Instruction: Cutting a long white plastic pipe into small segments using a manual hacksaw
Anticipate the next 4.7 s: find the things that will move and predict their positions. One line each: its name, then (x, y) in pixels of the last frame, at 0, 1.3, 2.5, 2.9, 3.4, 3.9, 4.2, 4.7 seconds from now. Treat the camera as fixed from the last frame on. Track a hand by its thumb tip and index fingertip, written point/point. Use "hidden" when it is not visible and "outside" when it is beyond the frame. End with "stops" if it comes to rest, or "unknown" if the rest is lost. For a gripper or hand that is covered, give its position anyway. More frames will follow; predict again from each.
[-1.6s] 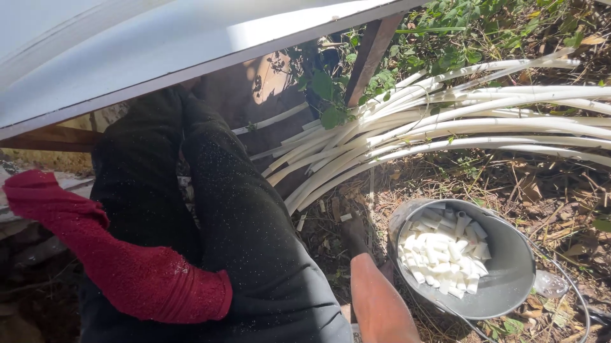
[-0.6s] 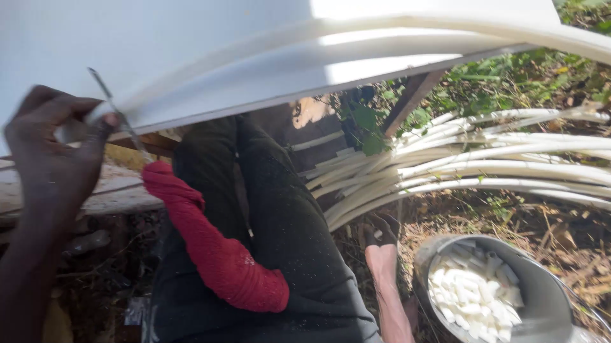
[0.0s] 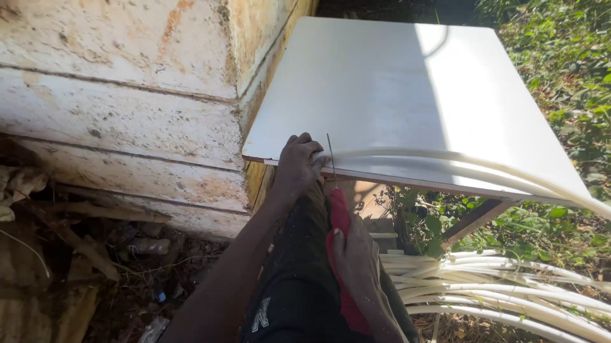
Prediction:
hacksaw blade with red cloth handle: (339, 214) (354, 183) (348, 184) (343, 178) (337, 176) (331, 175) (326, 171) (313, 168)
long curved white plastic pipe: (463, 158) (458, 143) (458, 138) (461, 122) (450, 116) (443, 113) (437, 111) (432, 120)
left hand: (328, 160)/(323, 153) (336, 130)/(332, 137) (329, 121)/(327, 132) (318, 114)/(322, 123) (299, 116)/(308, 123) (296, 116)/(299, 128) (290, 110)/(296, 123) (287, 105)/(295, 120)
right hand: (339, 231)/(343, 222) (349, 193)/(358, 202) (345, 188)/(354, 202) (343, 187)/(348, 192) (337, 181)/(342, 191) (331, 180)/(338, 191) (325, 179)/(333, 189) (313, 175)/(321, 187)

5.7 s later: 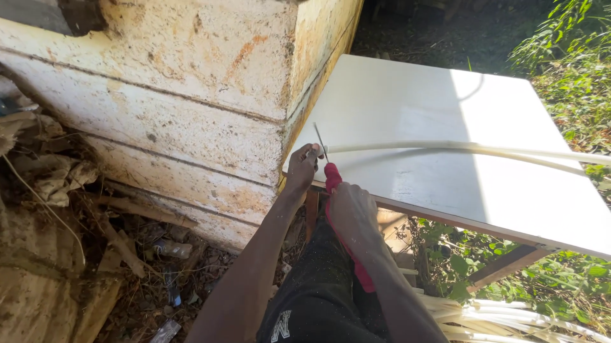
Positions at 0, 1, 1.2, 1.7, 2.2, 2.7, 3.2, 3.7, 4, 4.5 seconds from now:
hacksaw blade with red cloth handle: (334, 186) (356, 205) (349, 210) (329, 211) (322, 217) (316, 205) (324, 237) (359, 257) (380, 261) (389, 261)
long curved white plastic pipe: (463, 146) (451, 151) (443, 151) (435, 132) (434, 133) (438, 140) (428, 156) (441, 167) (467, 157) (432, 120)
short white pipe segment: hidden hidden hidden hidden hidden (294, 177) (272, 161) hidden hidden hidden
left hand: (315, 142)/(325, 155) (299, 164)/(304, 166) (308, 182)/(299, 178) (297, 179)/(299, 182) (295, 180)/(297, 176) (298, 178)/(298, 174) (277, 160)/(276, 169) (305, 176)/(302, 179) (299, 167)/(308, 178) (300, 174)/(293, 170)
right hand: (335, 190)/(339, 204) (355, 210)/(361, 221) (350, 214)/(355, 225) (330, 215)/(335, 228) (328, 227)/(334, 232) (321, 214)/(327, 222) (328, 242)/(338, 255) (363, 264)/(378, 280) (382, 269)/(397, 287) (391, 271)/(400, 289)

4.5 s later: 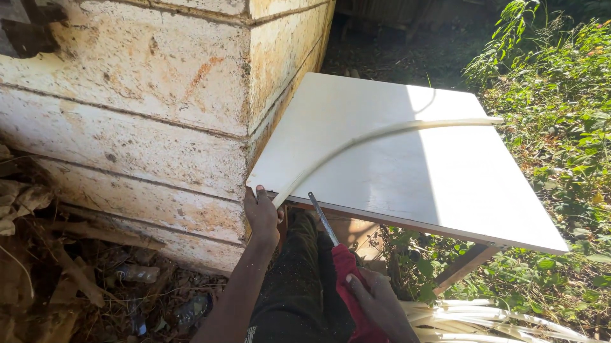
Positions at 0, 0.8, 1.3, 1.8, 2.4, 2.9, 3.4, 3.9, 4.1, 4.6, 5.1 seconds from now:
hacksaw blade with red cloth handle: (346, 267) (370, 270) (361, 291) (363, 297) (394, 293) (365, 284) (371, 177) (359, 171) stops
long curved white plastic pipe: (382, 131) (387, 134) (387, 134) (402, 135) (421, 136) (425, 135) (468, 170) (437, 177) (431, 176) stops
short white pipe segment: hidden (296, 186) (513, 342) outside (336, 190) (338, 176) (337, 180) (280, 164) (289, 177) (299, 174) (304, 184)
left hand: (259, 187)/(253, 184) (289, 181)/(301, 190) (506, 337)/outside outside (336, 195)/(331, 195) (330, 180)/(330, 176) (341, 177)/(342, 174) (282, 162)/(282, 165) (291, 167)/(294, 175) (299, 179)/(300, 164) (311, 192)/(307, 172)
right hand: (347, 276)/(356, 294) (371, 277)/(360, 283) (365, 310)/(357, 312) outside (399, 305)/(375, 299) (371, 300)/(348, 296) (368, 180)/(368, 182) (360, 172)/(362, 171) stops

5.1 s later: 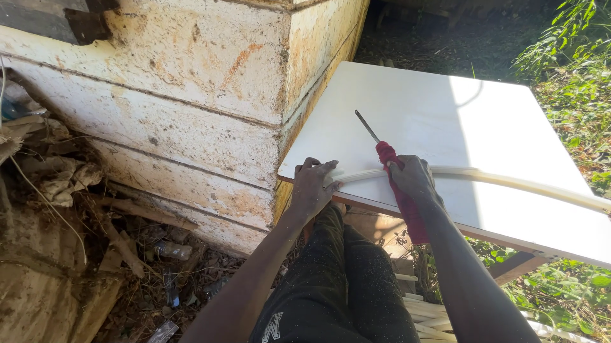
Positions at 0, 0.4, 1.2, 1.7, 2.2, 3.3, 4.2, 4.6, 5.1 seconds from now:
hacksaw blade with red cloth handle: (390, 162) (389, 162) (379, 166) (351, 203) (348, 202) (348, 199) (361, 218) (362, 221) (360, 205)
long curved white plastic pipe: (468, 173) (467, 174) (461, 178) (460, 184) (463, 188) (463, 191) (471, 195) (467, 196) (471, 191)
right hand: (394, 164)/(394, 164) (393, 165)/(394, 165) (379, 177)/(384, 177) (353, 209)/(358, 224) (348, 209)/(351, 225) (347, 211)/(353, 219) (362, 228)/(367, 233) (363, 232)/(368, 240) (361, 220)/(365, 228)

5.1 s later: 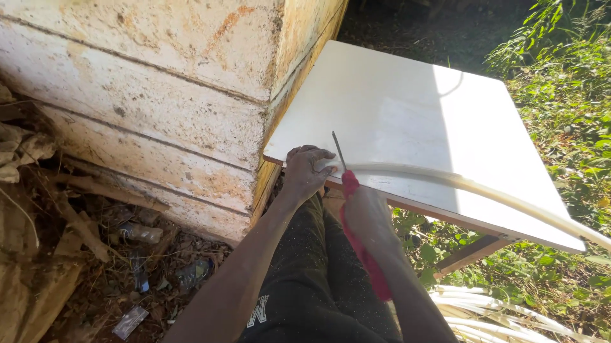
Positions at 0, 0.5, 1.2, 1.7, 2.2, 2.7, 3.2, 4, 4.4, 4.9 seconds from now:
hacksaw blade with red cloth handle: (350, 191) (345, 184) (351, 213) (356, 200) (346, 192) (360, 221) (352, 195) (353, 191) (348, 192) (360, 225)
long curved white plastic pipe: (460, 181) (462, 182) (465, 192) (537, 211) (537, 211) (474, 183) (462, 177) (463, 177) (466, 198) (467, 186)
left hand: (331, 167)/(333, 157) (332, 166)/(334, 156) (327, 170)/(332, 157) (460, 232)/(466, 232) (580, 337)/outside (339, 177)/(335, 158) (340, 171)/(336, 168) (341, 177)/(339, 173) (337, 176)/(339, 171) (343, 178)/(343, 168)
right hand: (352, 206)/(354, 214) (346, 187)/(347, 194) (350, 223)/(355, 231) (399, 235)/(398, 230) (359, 235)/(355, 234) (362, 229)/(363, 241) (350, 200)/(352, 212) (343, 198)/(351, 202) (340, 198)/(345, 204) (361, 236)/(364, 250)

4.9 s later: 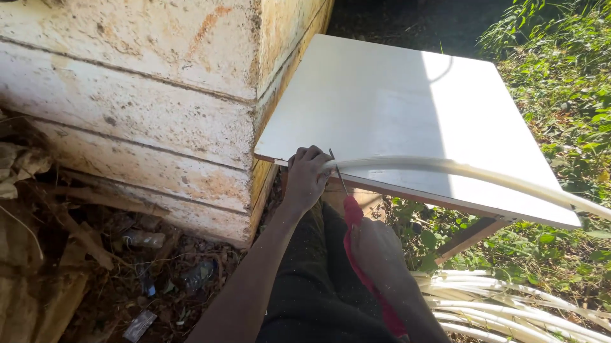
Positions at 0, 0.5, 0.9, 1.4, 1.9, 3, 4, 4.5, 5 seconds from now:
hacksaw blade with red cloth handle: (354, 216) (353, 221) (346, 221) (340, 210) (360, 210) (361, 202) (366, 222) (361, 222) (361, 216)
long curved white plastic pipe: (458, 169) (454, 169) (444, 152) (439, 146) (467, 168) (488, 197) (483, 187) (474, 180) (468, 173)
left hand: (334, 170)/(333, 161) (323, 175)/(320, 165) (315, 169)/(316, 175) (304, 164)/(300, 165) (341, 164)/(339, 158) (352, 170)/(354, 168) (347, 162)/(346, 160) (338, 156)/(337, 149) (336, 162)/(338, 151)
right hand: (356, 227)/(360, 241) (355, 231)/(361, 244) (349, 233)/(356, 240) (342, 218)/(350, 227) (360, 219)/(366, 231) (360, 204)/(364, 215) (368, 231)/(375, 245) (363, 232)/(366, 243) (363, 226)/(369, 237)

